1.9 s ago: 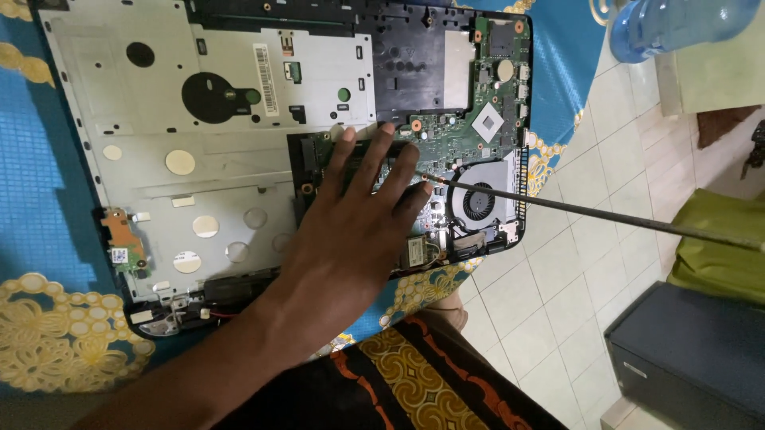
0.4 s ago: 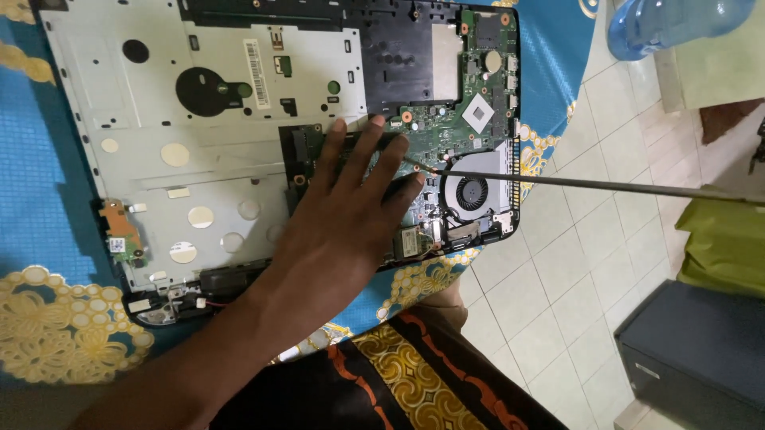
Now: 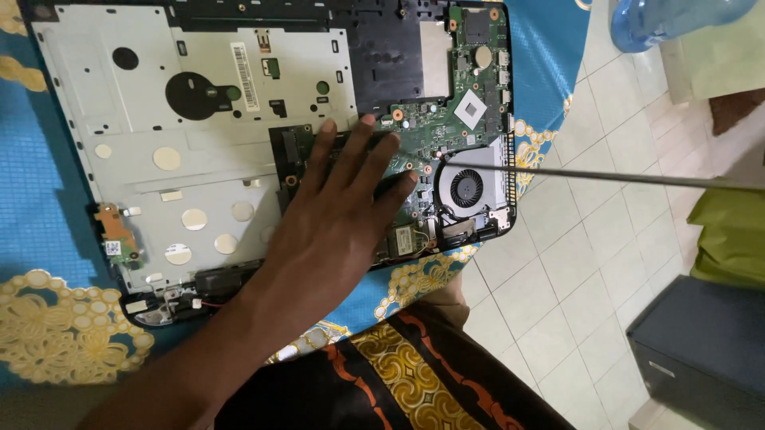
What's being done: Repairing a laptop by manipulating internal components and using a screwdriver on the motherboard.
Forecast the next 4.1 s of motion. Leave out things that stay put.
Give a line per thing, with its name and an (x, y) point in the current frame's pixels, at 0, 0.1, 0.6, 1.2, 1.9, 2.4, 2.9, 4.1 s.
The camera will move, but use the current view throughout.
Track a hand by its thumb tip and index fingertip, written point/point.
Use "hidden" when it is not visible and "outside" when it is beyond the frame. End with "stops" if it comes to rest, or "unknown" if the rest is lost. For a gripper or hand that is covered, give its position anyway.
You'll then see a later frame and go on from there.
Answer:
long screwdriver with clear red handle: hidden hidden (613, 183) (372, 275) (561, 219) outside outside outside
opened laptop with exposed motherboard: (283, 146) (283, 146) (283, 146) (283, 146) (283, 146) (283, 146) (283, 146) (294, 115)
left hand: (378, 219)/(405, 175) (379, 219)/(406, 177) (418, 268)/(421, 229) (302, 310)/(306, 270) (341, 296)/(324, 255) (312, 223)/(309, 178) (311, 220)/(310, 178) (54, 206)/outside

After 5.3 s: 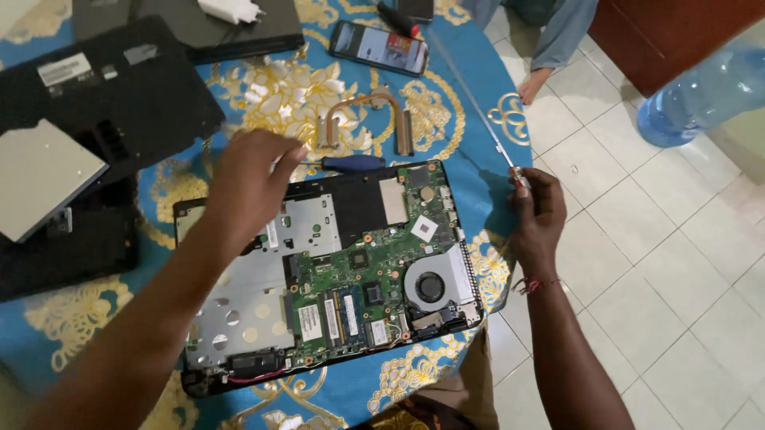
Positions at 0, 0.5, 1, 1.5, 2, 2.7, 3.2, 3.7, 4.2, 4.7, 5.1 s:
long screwdriver with clear red handle: (478, 110) (483, 111) (484, 114) (484, 120) (500, 151) (500, 159) (501, 161) (503, 164) (509, 173) (507, 173) (501, 168)
copper heat pipe heatsink: (366, 110) (384, 108) (389, 104) (394, 87) (419, 173) (442, 248) (440, 246) stops
left hand: (302, 150)/(302, 145) (351, 101)/(339, 98) (348, 101)/(352, 101) (345, 91)/(349, 87) (364, 178)/(362, 168) (385, 264)/(403, 240) (387, 262)/(398, 240) (387, 262)/(399, 241) (392, 262)/(401, 251) (392, 257)/(397, 245) (394, 256)/(397, 255)

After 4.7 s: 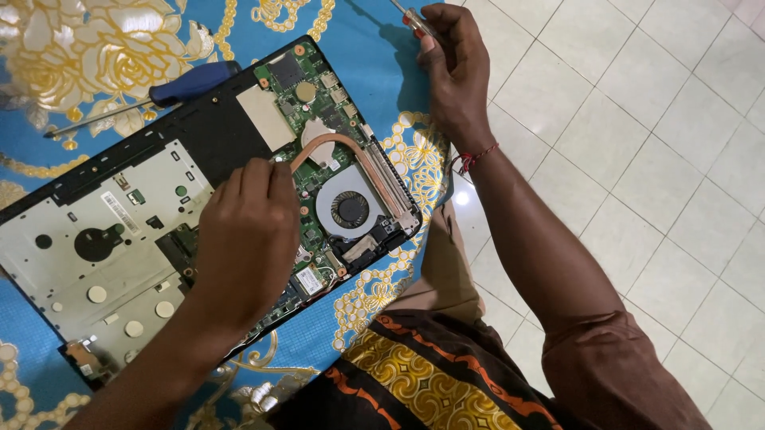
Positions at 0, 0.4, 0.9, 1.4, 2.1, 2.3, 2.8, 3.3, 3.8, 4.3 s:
copper heat pipe heatsink: (331, 148) (326, 147) (326, 146) (326, 143) (327, 146) (325, 144) (325, 146) (342, 148) (347, 147) (299, 160)
left hand: (278, 187)/(278, 169) (278, 187)/(280, 184) (271, 192)/(280, 178) (273, 201)/(279, 161) (281, 197)/(284, 172) (277, 202)/(282, 169) (285, 197)/(280, 169) (398, 200)/(335, 114) (392, 205)/(357, 132) (273, 207)/(275, 148)

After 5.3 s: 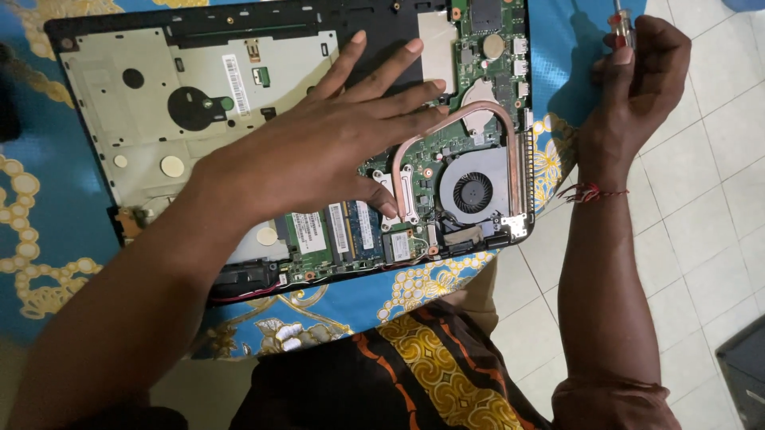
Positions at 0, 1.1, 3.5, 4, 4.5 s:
long screwdriver with clear red handle: (619, 14) (628, 52) hidden hidden hidden
copper heat pipe heatsink: (454, 127) (473, 134) hidden hidden (434, 158)
left hand: (377, 210)/(447, 119) (411, 176)/(431, 159) unknown

